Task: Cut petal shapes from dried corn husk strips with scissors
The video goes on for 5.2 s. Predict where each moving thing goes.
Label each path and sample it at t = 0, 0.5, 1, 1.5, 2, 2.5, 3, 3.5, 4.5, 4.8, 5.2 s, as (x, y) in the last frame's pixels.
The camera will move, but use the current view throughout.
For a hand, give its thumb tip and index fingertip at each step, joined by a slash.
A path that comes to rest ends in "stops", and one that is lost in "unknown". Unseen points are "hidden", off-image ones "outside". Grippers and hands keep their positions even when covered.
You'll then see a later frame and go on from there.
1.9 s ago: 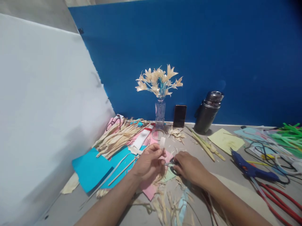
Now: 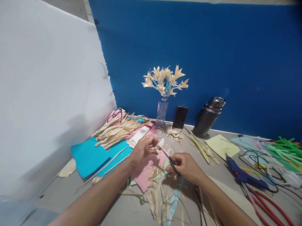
small black-handled scissors: (170, 159) (168, 163) (179, 148) (180, 149) (182, 149) (181, 148) (182, 150) (169, 158) (167, 163) stops
small pale corn husk piece: (160, 143) (157, 149) (168, 156) (170, 162) (172, 165) (170, 159) (170, 157) (158, 145) (156, 147) stops
left hand: (154, 139)/(157, 143) (160, 148)/(158, 150) (171, 158)/(166, 161) (172, 167)/(169, 165) (172, 169)/(167, 167) (171, 159)/(164, 160) (169, 156)/(167, 155) (156, 147)/(153, 147) (156, 148)/(152, 147) (155, 149)/(151, 147) (154, 150)/(152, 148)
right hand: (168, 168)/(175, 170) (170, 171)/(178, 173) (170, 160)/(172, 154) (172, 161)/(173, 157) (176, 160)/(174, 157) (171, 158)/(173, 155) (171, 156)/(174, 154) (165, 168)/(167, 172) (165, 173)/(171, 183) stops

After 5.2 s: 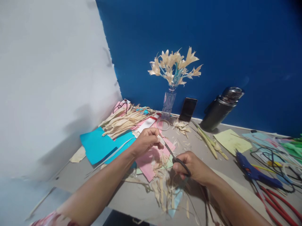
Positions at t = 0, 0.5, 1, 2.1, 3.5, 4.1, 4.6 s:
small black-handled scissors: (174, 157) (190, 142) (188, 145) (173, 154) (172, 155) (175, 152) (189, 146)
small pale corn husk piece: (161, 141) (173, 144) (175, 150) (167, 138) (165, 138) (166, 139) (175, 149)
left hand: (160, 142)/(158, 140) (172, 145)/(168, 145) (177, 153)/(172, 153) (168, 138)/(164, 139) (168, 139)/(162, 141) (169, 140)/(163, 140) (177, 149)/(173, 151)
right hand: (170, 167)/(179, 176) (177, 150)/(179, 144) (177, 154)/(179, 151) (168, 162)/(172, 169) (165, 160)/(174, 171) (167, 157)/(174, 167) (174, 154)/(179, 150)

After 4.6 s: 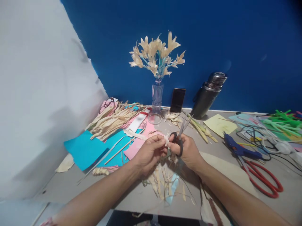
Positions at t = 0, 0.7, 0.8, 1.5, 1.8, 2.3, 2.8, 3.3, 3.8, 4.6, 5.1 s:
small black-handled scissors: (179, 136) (166, 144) (164, 146) (164, 149) (171, 141) (164, 147) (164, 148) (164, 148) (180, 136) (178, 137) (165, 146)
small pale corn husk piece: (167, 141) (157, 136) (156, 132) (154, 132) (158, 134) (156, 134) (156, 135) (157, 136) (166, 142) (170, 151) (158, 131)
left hand: (167, 141)/(164, 143) (158, 135)/(153, 136) (157, 134)/(153, 135) (157, 134)/(152, 136) (161, 137)/(156, 138) (158, 138)/(155, 139) (158, 139)/(155, 138) (159, 138)/(155, 138) (167, 143)/(163, 143) (170, 154)/(167, 154) (161, 135)/(157, 137)
right hand: (165, 146)/(170, 142) (163, 151)/(166, 160) (161, 155)/(165, 162) (157, 156)/(168, 165) (161, 150)/(166, 152) (161, 155)/(168, 167) (161, 156)/(168, 168) (160, 155)/(169, 166) (166, 146)/(169, 143) (171, 150)/(172, 147) (164, 148)/(163, 160)

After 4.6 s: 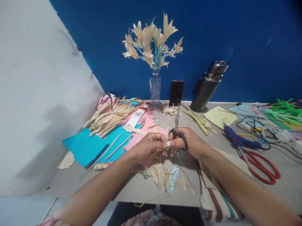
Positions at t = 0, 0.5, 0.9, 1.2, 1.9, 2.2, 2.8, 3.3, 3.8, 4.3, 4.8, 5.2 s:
small black-handled scissors: (177, 130) (164, 139) (163, 140) (163, 140) (169, 133) (175, 130) (165, 142) (164, 144) (172, 132) (176, 131) (176, 129) (163, 140)
small pale corn husk piece: (168, 144) (156, 124) (156, 124) (156, 125) (156, 129) (164, 144) (154, 129) (153, 130) (156, 131) (164, 143) (167, 143) (155, 127)
left hand: (169, 147)/(166, 147) (159, 129)/(156, 131) (159, 128)/(157, 131) (160, 129)/(157, 132) (156, 134)/(153, 135) (163, 148)/(160, 148) (153, 133)/(151, 133) (153, 131)/(151, 132) (156, 131)/(153, 132) (165, 139)/(161, 141) (169, 146)/(165, 145) (157, 128)/(154, 129)
right hand: (169, 143)/(171, 140) (162, 142)/(163, 153) (157, 145)/(165, 155) (156, 146)/(165, 153) (166, 138)/(170, 150) (165, 143)/(167, 139) (162, 149)/(167, 158) (160, 155)/(169, 159) (162, 142)/(165, 142) (167, 144)/(169, 140) (167, 139)/(169, 138) (159, 146)/(164, 157)

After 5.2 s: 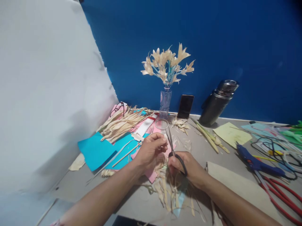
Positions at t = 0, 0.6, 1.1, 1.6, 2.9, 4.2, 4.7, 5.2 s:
small black-handled scissors: (173, 153) (172, 154) (172, 155) (173, 152) (194, 143) (213, 124) (199, 133) (187, 138)
small pale corn husk piece: (166, 139) (165, 139) (165, 140) (164, 140) (176, 152) (183, 121) hidden hidden
left hand: (168, 140)/(164, 141) (167, 140)/(163, 142) (167, 143)/(163, 143) (166, 144)/(163, 144) (175, 151)/(177, 152) (185, 120)/(181, 121) (170, 123)/(169, 125) (142, 150)/(142, 151)
right hand: (169, 159)/(173, 171) (168, 161)/(175, 174) (169, 160)/(175, 175) (169, 161)/(176, 174) (179, 154)/(182, 150) (203, 125)/(202, 130) (192, 136)/(197, 142) (183, 147)/(186, 144)

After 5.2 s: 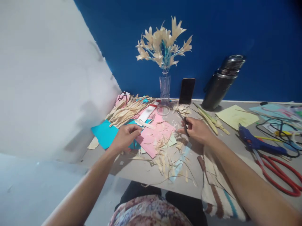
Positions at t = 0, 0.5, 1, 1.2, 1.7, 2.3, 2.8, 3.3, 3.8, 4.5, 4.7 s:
small black-handled scissors: (184, 121) (173, 130) (186, 119) (184, 121) (175, 125) (172, 130) (170, 140) (168, 140) (168, 140) hidden hidden
narrow corn husk strip: hidden hidden hidden hidden hidden (161, 134) (166, 139) (164, 137) (167, 138) stops
left hand: (142, 132)/(142, 133) (177, 127)/(185, 127) (160, 122)/(162, 121) (151, 141)/(152, 142) (151, 141)/(152, 144) (158, 134)/(157, 135) (165, 139)/(162, 140) (157, 134)/(160, 129) (160, 138)/(161, 143) (161, 141)/(165, 135) (164, 142)/(166, 147)
right hand: (180, 129)/(184, 127) (178, 138)/(175, 139) (182, 125)/(184, 123) (182, 126)/(185, 126) (177, 131)/(178, 130) (177, 136)/(177, 131) (178, 141)/(173, 139) (173, 136)/(178, 144) (173, 139)/(178, 147) (171, 140)/(176, 147) (170, 141)/(174, 148)

